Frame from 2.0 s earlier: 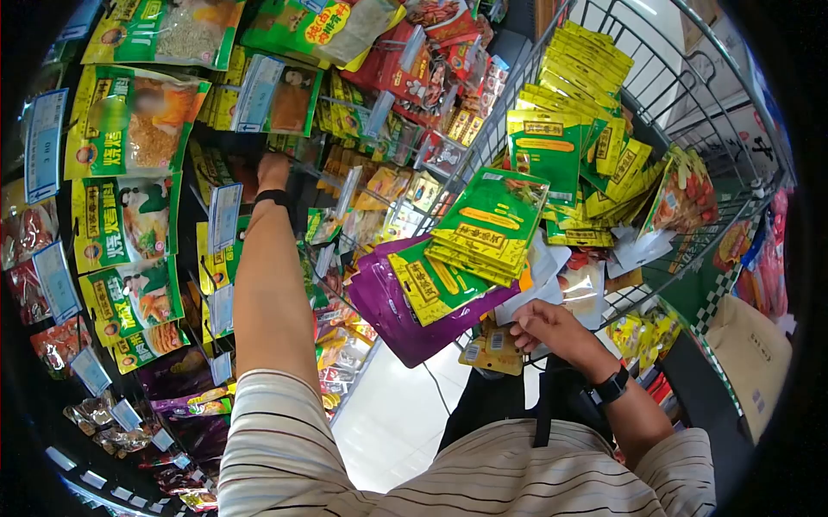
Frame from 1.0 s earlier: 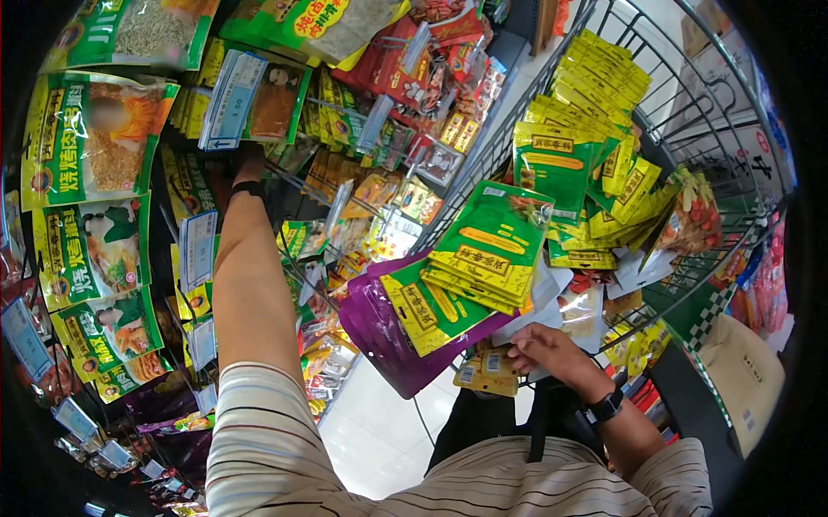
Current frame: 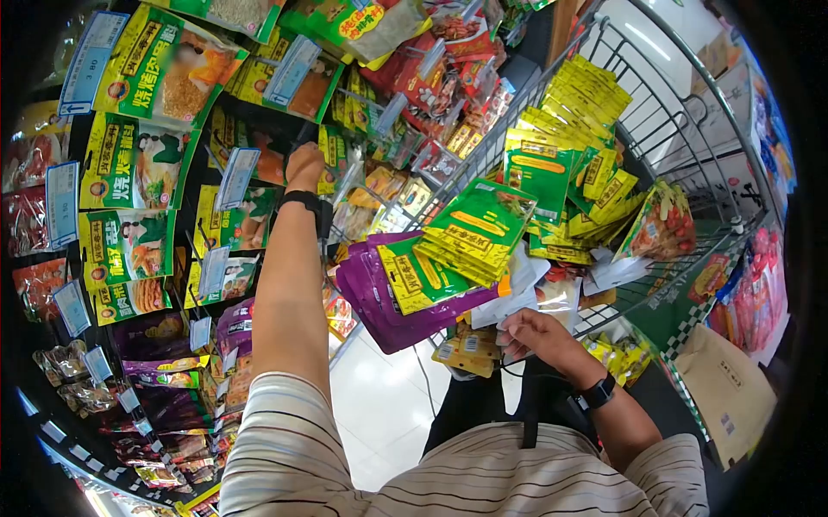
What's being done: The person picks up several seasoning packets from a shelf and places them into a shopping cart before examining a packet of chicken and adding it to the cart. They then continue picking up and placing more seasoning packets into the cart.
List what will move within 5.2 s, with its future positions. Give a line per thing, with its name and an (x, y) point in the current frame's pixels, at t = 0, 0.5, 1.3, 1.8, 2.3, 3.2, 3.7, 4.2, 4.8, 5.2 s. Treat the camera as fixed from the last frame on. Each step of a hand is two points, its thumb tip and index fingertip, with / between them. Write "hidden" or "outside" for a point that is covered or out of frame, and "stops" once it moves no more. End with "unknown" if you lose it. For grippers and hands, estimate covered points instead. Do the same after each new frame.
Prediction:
left hand: (314, 149)/(315, 149) (316, 146)/(318, 143) (298, 170)/(285, 160) (364, 340)/(348, 324) (429, 415)/(428, 414) (415, 442)/(418, 438) (411, 445)/(415, 440) (402, 445)/(408, 443) (404, 442)/(408, 439) (428, 438)/(432, 436)
right hand: (515, 327)/(507, 330) (517, 333)/(509, 337) (517, 343)/(509, 342) (555, 345)/(548, 341) (562, 348)/(557, 336) (546, 381)/(551, 370) (534, 376)/(534, 375) (530, 377)/(531, 373) (532, 370)/(531, 359) (541, 337)/(542, 330)

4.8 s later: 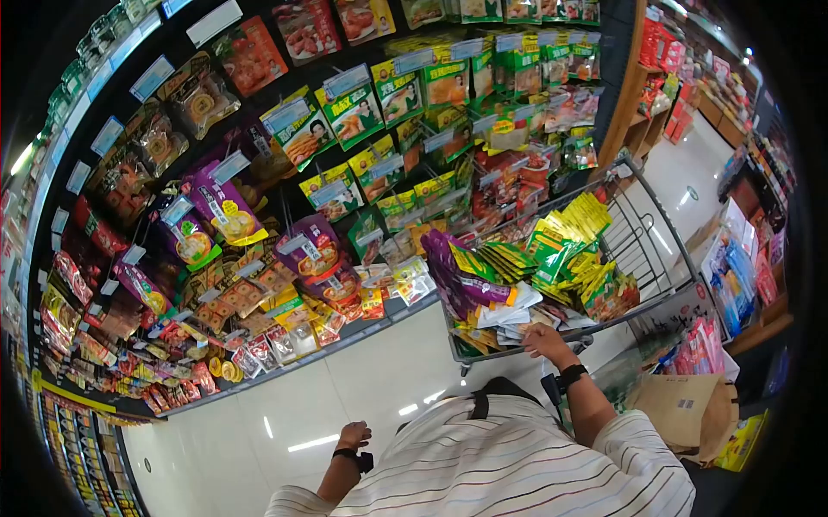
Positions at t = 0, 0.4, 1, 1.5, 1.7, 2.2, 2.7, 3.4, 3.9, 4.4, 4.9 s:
left hand: (366, 423)/(368, 426) (389, 430)/(391, 432) (411, 418)/(413, 419) (410, 420)/(412, 421) (412, 421)/(411, 422) (417, 423)/(417, 424) (418, 424)/(418, 424) (418, 422)/(417, 423) (420, 424)/(419, 424) (411, 421)/(412, 419) (420, 424)/(419, 430)
right hand: (528, 338)/(525, 336) (536, 318)/(536, 318) (544, 325)/(544, 321) (544, 324)/(543, 323) (542, 322)/(542, 323) (551, 324)/(549, 327) (549, 325)/(547, 327) (548, 325)/(546, 327) (548, 319)/(544, 321) (548, 309)/(545, 309) (549, 298)/(546, 302)

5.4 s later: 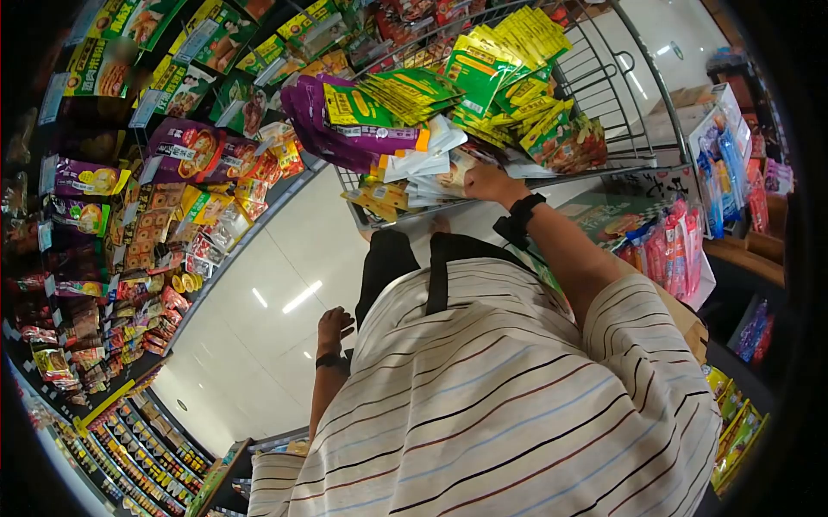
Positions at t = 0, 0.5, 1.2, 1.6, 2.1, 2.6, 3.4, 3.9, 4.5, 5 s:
yellow and brown chicken seasoning packet: (573, 145) (573, 145) (573, 145) (573, 145) (573, 145) (575, 148) (562, 144) (562, 143) (577, 98) (387, 72)
left hand: (341, 309)/(344, 309) (340, 308)/(344, 308) (343, 306)/(345, 305) (344, 302)/(344, 299) (346, 302)/(346, 299) (327, 295)/(331, 293) (317, 244)/(321, 245) (325, 236)/(326, 237) (442, 153)/(424, 102) (364, 102)/(381, 85)
right hand: (466, 192)/(471, 188) (463, 189)/(462, 188) (466, 188)/(462, 186) (465, 188)/(465, 185) (471, 184)/(469, 184) (596, 124)/(593, 129) (587, 136)/(589, 142) (589, 135)/(595, 132) (617, 88)/(609, 86) (516, 29)/(491, 24)

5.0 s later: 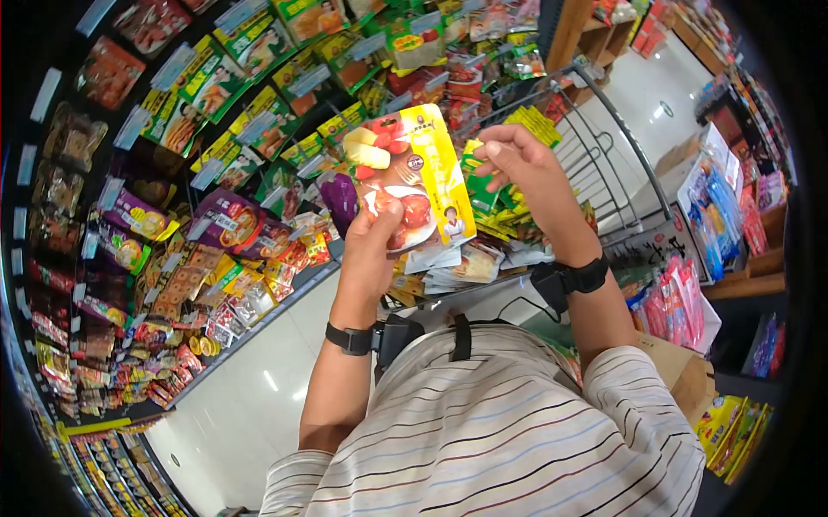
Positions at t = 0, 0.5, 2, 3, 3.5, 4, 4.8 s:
yellow and brown chicken seasoning packet: (409, 178) (381, 196) (329, 210) (237, 211) (237, 213) (218, 221) (207, 233)
left hand: (394, 201)/(405, 189) (346, 216)/(373, 203) (288, 235)/(310, 218) (209, 237)/(221, 231) (208, 240)/(221, 234) (191, 250)/(202, 243) (164, 242)/(172, 237)
right hand: (491, 145)/(478, 141) (435, 192)/(421, 199) (372, 202)/(366, 213) (247, 217)/(247, 216) (245, 228)/(247, 222) (229, 237)/(232, 232) (229, 247)/(232, 244)

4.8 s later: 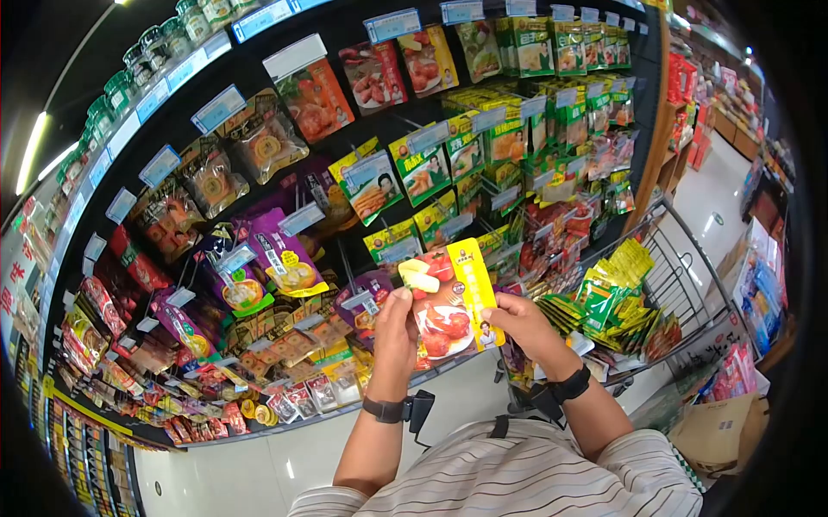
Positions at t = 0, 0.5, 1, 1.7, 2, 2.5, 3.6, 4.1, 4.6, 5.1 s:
yellow and brown chicken seasoning packet: (450, 299) (446, 296) (442, 282) (424, 273) (457, 257) (555, 218) (587, 189) (544, 149) (513, 100) (506, 86)
left hand: (406, 292)/(416, 290) (384, 284)/(407, 277) (398, 300)/(416, 292) (415, 311)/(423, 301) (448, 298)/(452, 286) (549, 252)/(546, 248) (584, 224)/(575, 222) (539, 182)/(532, 174) (507, 125)/(504, 122) (497, 108)/(496, 107)
right hand: (485, 314)/(477, 313) (481, 309)/(472, 307) (478, 297)/(469, 299) (486, 278)/(483, 251) (501, 281)/(489, 274) (589, 237)/(578, 235) (616, 212)/(603, 211) (580, 174)/(566, 174) (550, 128)/(535, 124) (537, 106)/(521, 103)

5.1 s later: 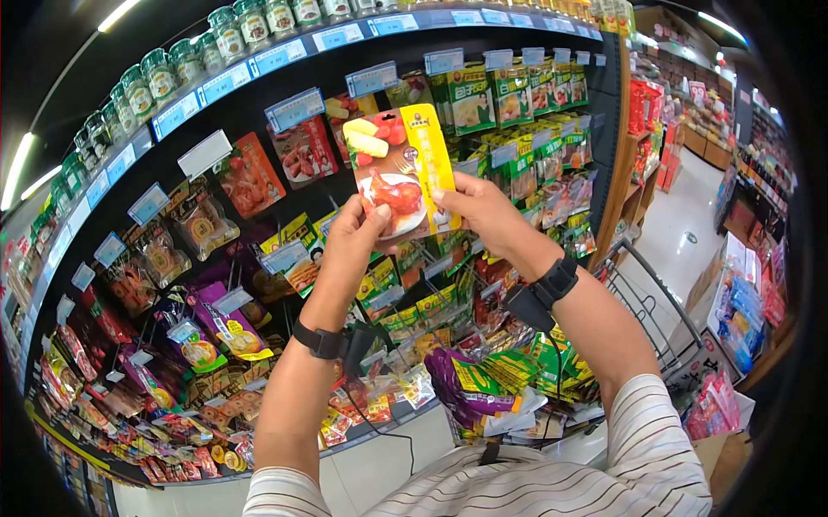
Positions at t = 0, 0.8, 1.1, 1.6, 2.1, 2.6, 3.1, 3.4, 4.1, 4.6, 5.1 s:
yellow and brown chicken seasoning packet: (401, 173) (367, 179) (369, 179) (386, 187) (433, 201) (447, 194) (450, 184) (445, 173) (415, 141) (396, 126) (389, 126)
blue price tag in clear flip holder: (371, 79) (371, 79) (371, 79) (371, 79) (371, 79) (371, 79) (371, 79) (371, 79) (373, 62) stops
left hand: (386, 203)/(391, 198) (408, 207)/(430, 198) (414, 210)/(438, 201) (412, 221)/(432, 212) (389, 209)/(408, 216) (415, 214)/(422, 223) (364, 147)/(366, 145) (359, 108)/(353, 108) (361, 91)/(360, 74) stops
right hand: (436, 192)/(424, 187) (415, 263)/(391, 239) (420, 271)/(396, 247) (427, 278)/(404, 249) (464, 221)/(438, 228) (480, 205)/(466, 206) (483, 190)/(471, 193) (478, 180)/(466, 182) (445, 150)/(432, 152) (421, 132)/(412, 134) (409, 128)/(403, 132)

